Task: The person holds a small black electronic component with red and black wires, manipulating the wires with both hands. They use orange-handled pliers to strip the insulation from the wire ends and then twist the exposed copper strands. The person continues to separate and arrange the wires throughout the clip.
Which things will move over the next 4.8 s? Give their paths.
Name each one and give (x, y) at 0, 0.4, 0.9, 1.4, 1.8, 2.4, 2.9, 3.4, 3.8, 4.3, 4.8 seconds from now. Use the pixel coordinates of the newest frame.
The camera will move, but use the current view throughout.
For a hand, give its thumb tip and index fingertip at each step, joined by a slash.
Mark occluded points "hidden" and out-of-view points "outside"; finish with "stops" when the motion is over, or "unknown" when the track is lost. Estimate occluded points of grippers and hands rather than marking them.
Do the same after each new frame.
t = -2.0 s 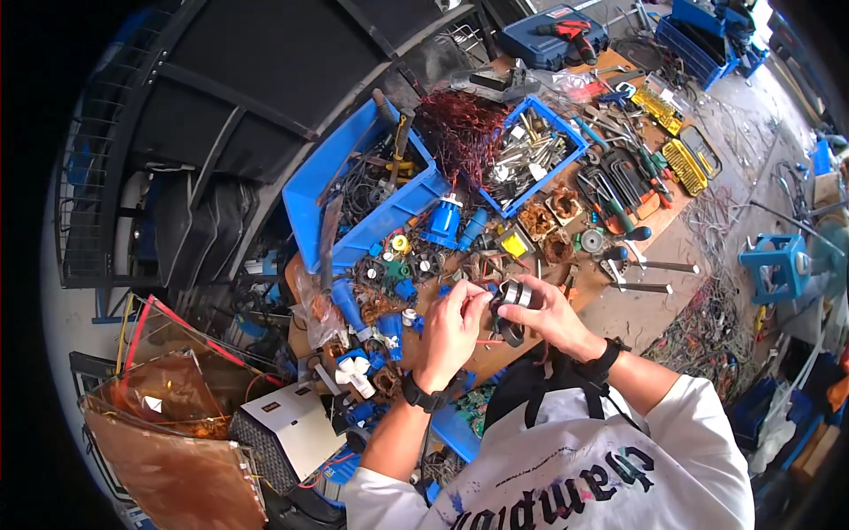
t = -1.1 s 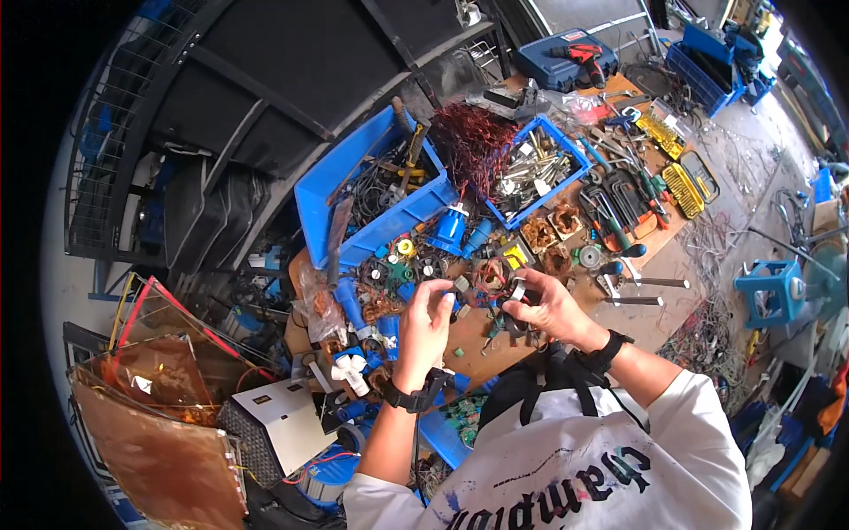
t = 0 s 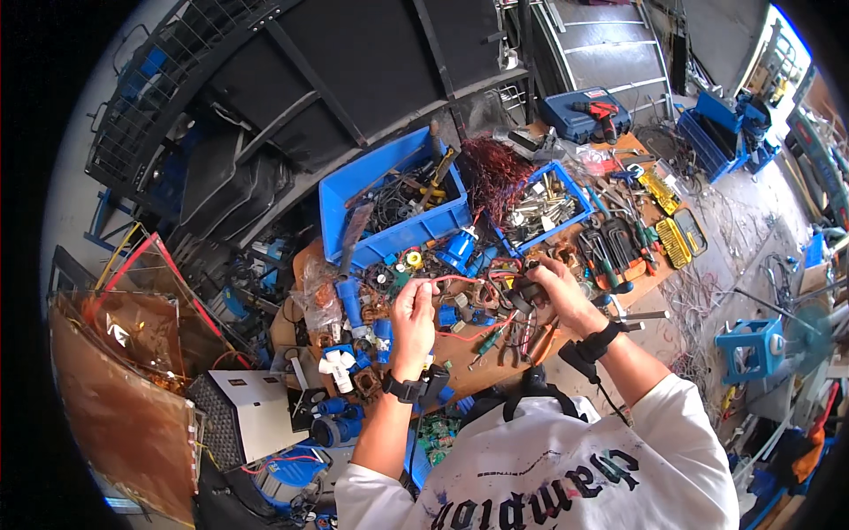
black ring component with red and black wires: (525, 288) (508, 285) (506, 278) (528, 282) (510, 280) (494, 285) (492, 289) (488, 288) (486, 294) (485, 301) (476, 306)
short red wire: (454, 278) (469, 285) (466, 284) (375, 281) (397, 234) hidden hidden hidden hidden hidden hidden
left hand: (425, 283)/(435, 291) (465, 296)/(459, 275) (461, 293)/(460, 293) (384, 295)/(394, 297) (410, 291)/(403, 284) (497, 318)/(487, 290) (465, 317)/(467, 313) (470, 312)/(476, 301) (471, 309)/(483, 302) (479, 318)/(480, 292) (471, 321)/(478, 294)
right hand: (534, 267)/(523, 269) (510, 274)/(501, 266) (508, 271)/(500, 262) (540, 249)/(525, 248) (521, 252)/(508, 249) (506, 254)/(494, 253) (506, 256)/(493, 258) (499, 262)/(486, 264) (491, 268)/(488, 268) (485, 276)/(483, 277) (480, 289)/(484, 277)

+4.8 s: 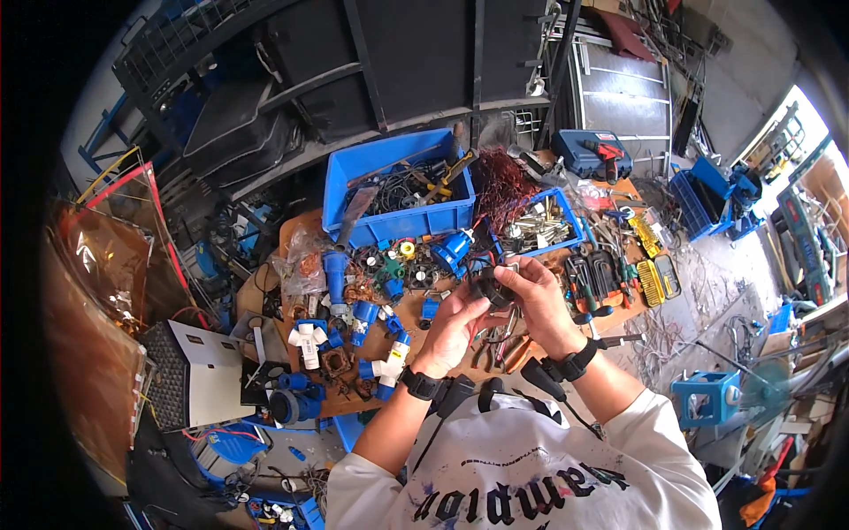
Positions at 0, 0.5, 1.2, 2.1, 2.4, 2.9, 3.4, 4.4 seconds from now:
black ring component with red and black wires: (492, 288) (474, 295) (465, 316) (467, 333) (466, 334) (467, 322) (471, 329) (463, 324)
left hand: (486, 300)/(493, 279) (470, 309)/(473, 290) (460, 326)/(462, 320) (465, 341)/(460, 335) (466, 353)/(459, 339) (452, 322)/(463, 326) (453, 329)/(461, 337) (445, 334)/(443, 329)
right hand: (502, 271)/(503, 263) (496, 291)/(501, 276) (486, 303)/(482, 304) (467, 347)/(472, 337) (479, 335)/(477, 333) (475, 339)/(483, 329) (476, 335)/(472, 337) (485, 325)/(473, 331)

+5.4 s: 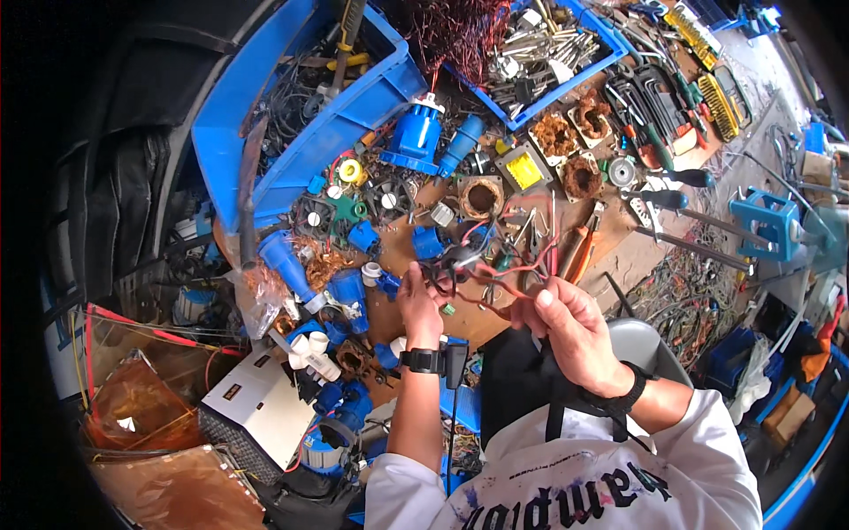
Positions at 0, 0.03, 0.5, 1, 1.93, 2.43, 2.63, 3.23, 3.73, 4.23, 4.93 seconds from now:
black ring component with red and black wires: (459, 264) (456, 265) (429, 264) (420, 275) (447, 295) (436, 316) (436, 370) (413, 321) (447, 284) (441, 276) (384, 344)
left hand: (412, 264)/(430, 267) (410, 264)/(428, 267) (387, 261)/(409, 265) (391, 262)/(402, 255) (455, 241)/(452, 215) (470, 236)/(482, 209) (472, 251)/(481, 237) (350, 215)/(369, 210) (321, 213)/(335, 208) (311, 224)/(325, 221) (328, 347)/(334, 313)
right hand: (545, 293)/(543, 322) (548, 297)/(545, 326) (606, 319)/(597, 348) (797, 382)/(739, 425) unknown

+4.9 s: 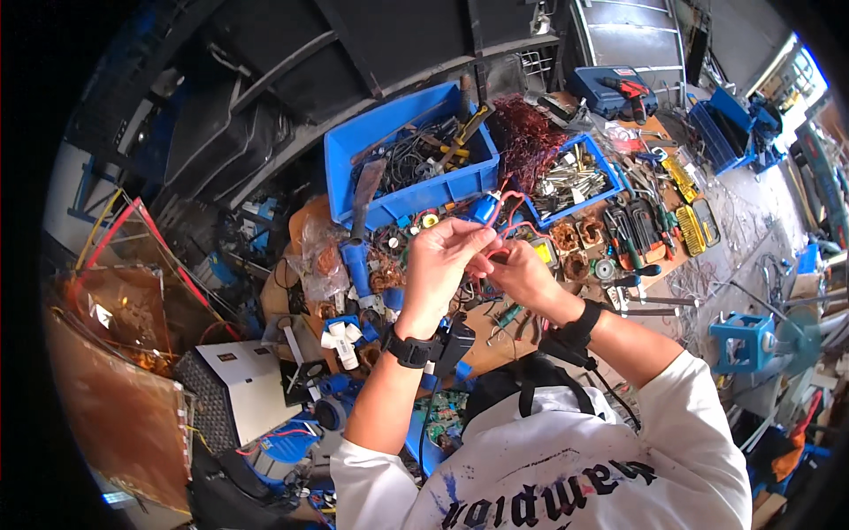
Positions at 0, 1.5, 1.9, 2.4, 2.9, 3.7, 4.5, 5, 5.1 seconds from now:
black ring component with red and black wires: (488, 258) (485, 287) (481, 291) (488, 292) (491, 302) (488, 305) (488, 306) (493, 304) (496, 307)
left hand: (486, 235)/(486, 231) (483, 311)/(476, 289) (470, 309)/(455, 293) (486, 311)/(477, 296) (487, 321)/(484, 306) (484, 317)/(476, 308) (488, 323)/(480, 313) (495, 315)/(482, 315) (498, 315)/(484, 316)
right hand: (478, 267)/(475, 267) (517, 274)/(516, 292) (515, 278)/(515, 298) (513, 283)/(514, 301) (508, 291)/(507, 306) (518, 289)/(514, 300) (516, 296)/(511, 295) (525, 295)/(524, 296) (528, 291)/(527, 293)

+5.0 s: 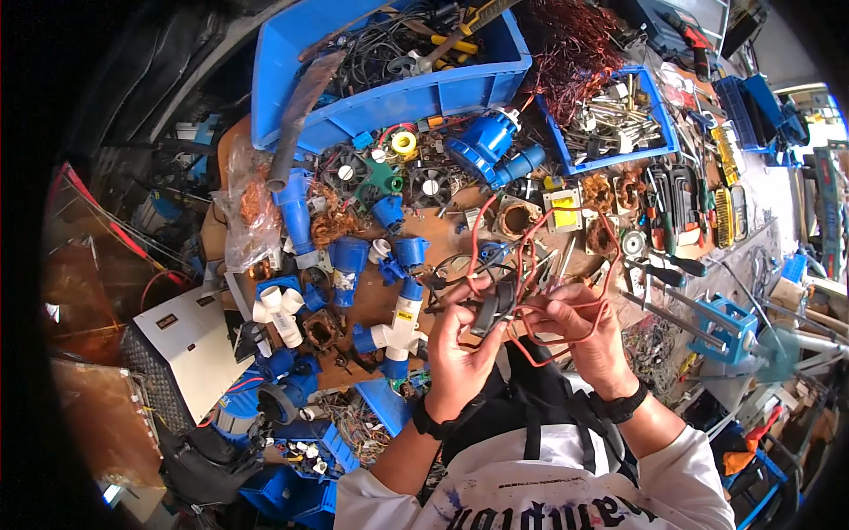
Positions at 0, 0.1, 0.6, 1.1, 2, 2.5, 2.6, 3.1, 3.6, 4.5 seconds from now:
black ring component with red and black wires: (496, 302) (501, 307) (482, 311) (441, 296) (470, 297) (469, 299) (469, 299) stops
orange-handled pliers: (588, 281) (588, 281) (588, 281) (588, 281) (588, 281) (587, 279) (592, 281) (616, 287) (616, 303) (618, 320)
left hand: (500, 322)/(480, 324) (505, 325)/(485, 330) (489, 328)/(472, 332) (451, 308)/(437, 304) (479, 313)/(469, 298) (464, 317)/(467, 304) (464, 315)/(464, 303) (489, 317)/(488, 308) (538, 334)/(537, 341) (500, 327)/(494, 327)
right hand: (555, 305)/(551, 301) (561, 298)/(556, 296) (564, 313)/(559, 286) (586, 315)/(583, 303) (570, 314)/(578, 316) (575, 315)/(575, 312) (580, 317)/(581, 314) (576, 336)/(576, 336) (552, 346)/(550, 355) (572, 384)/(544, 318)

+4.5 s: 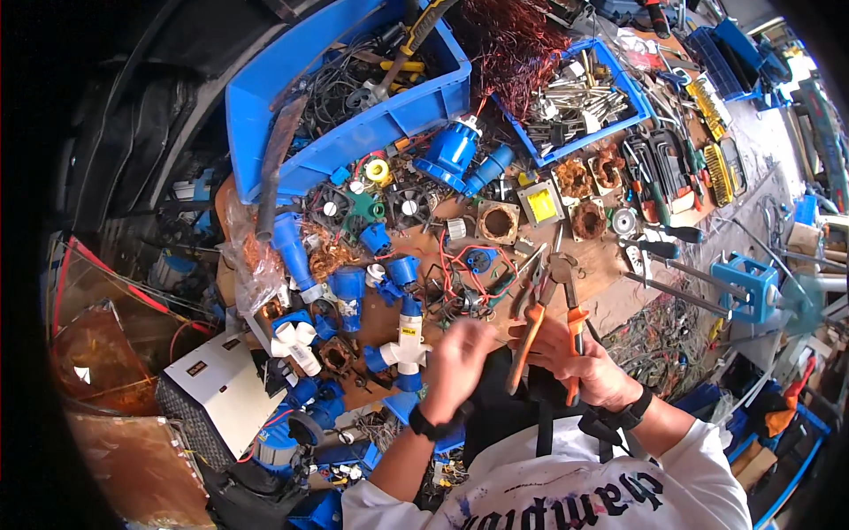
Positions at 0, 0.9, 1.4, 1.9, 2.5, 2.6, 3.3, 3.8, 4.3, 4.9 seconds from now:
black ring component with red and black wires: (468, 301) (478, 287) (488, 293) (492, 289) (501, 295) (501, 296) (499, 299) stops
orange-handled pliers: (554, 318) (556, 333) (528, 333) (518, 326) (534, 340) (536, 343) (542, 343) (542, 338) (538, 340) (534, 349)
left hand: (489, 330)/(485, 331) (473, 290)/(478, 282) (478, 302)/(484, 292) (477, 302)/(487, 290) (487, 320)/(485, 304) (488, 316)/(485, 303) (492, 312)/(489, 303) (482, 297)/(489, 293) (482, 313)/(489, 306) (489, 323)/(490, 313)
right hand: (563, 378)/(528, 316) (558, 383)/(536, 340) (532, 376)/(523, 357) (525, 368)/(520, 357) (544, 385)/(534, 369) (546, 389)/(533, 371) (550, 386)/(526, 359) (551, 380)/(529, 356) (549, 386)/(522, 356) (549, 395)/(518, 365)

